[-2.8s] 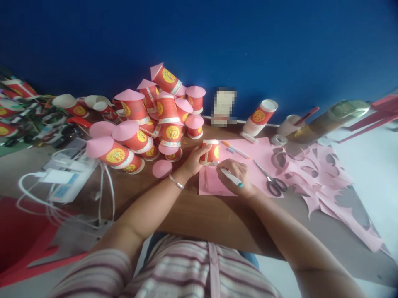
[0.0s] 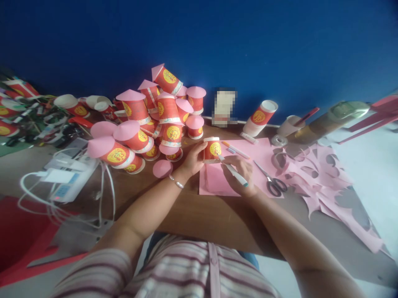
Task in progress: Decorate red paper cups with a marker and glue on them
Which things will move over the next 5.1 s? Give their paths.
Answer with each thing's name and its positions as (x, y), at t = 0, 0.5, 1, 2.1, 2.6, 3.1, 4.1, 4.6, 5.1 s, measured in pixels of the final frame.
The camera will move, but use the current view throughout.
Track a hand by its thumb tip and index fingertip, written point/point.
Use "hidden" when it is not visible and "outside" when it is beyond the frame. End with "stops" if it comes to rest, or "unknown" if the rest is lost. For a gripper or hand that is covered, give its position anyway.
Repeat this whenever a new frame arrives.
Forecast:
right hand: (224, 165)/(222, 163) (221, 169)/(219, 167) (220, 170)/(219, 171) (220, 169)/(218, 171) (221, 170)/(220, 171) stops

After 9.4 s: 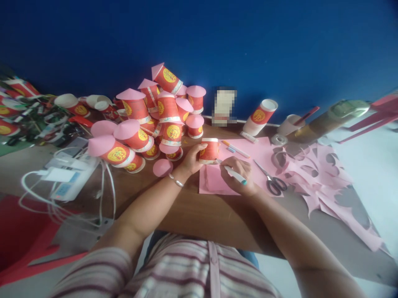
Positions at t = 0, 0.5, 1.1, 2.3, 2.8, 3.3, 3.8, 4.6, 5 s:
white marker with teal end: (236, 175) (236, 174) (229, 179) (232, 177) (234, 177) (232, 178) stops
right hand: (223, 165)/(222, 168) (222, 165)/(221, 163) (216, 173)/(214, 169) (220, 169)/(217, 168) (221, 168)/(219, 167) (219, 169)/(217, 169) stops

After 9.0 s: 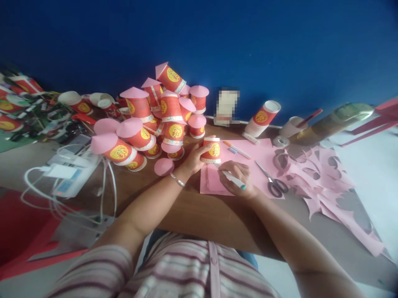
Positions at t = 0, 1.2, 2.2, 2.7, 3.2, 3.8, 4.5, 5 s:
white marker with teal end: (234, 180) (231, 170) (237, 173) (237, 172) (239, 174) (236, 174) (238, 176) (234, 176)
right hand: (221, 172)/(218, 172) (229, 163)/(221, 157) (223, 165)/(223, 167) (223, 165)/(224, 168) (225, 165)/(225, 168) (223, 167)/(223, 170) (224, 168)/(223, 170) (219, 171)/(219, 172)

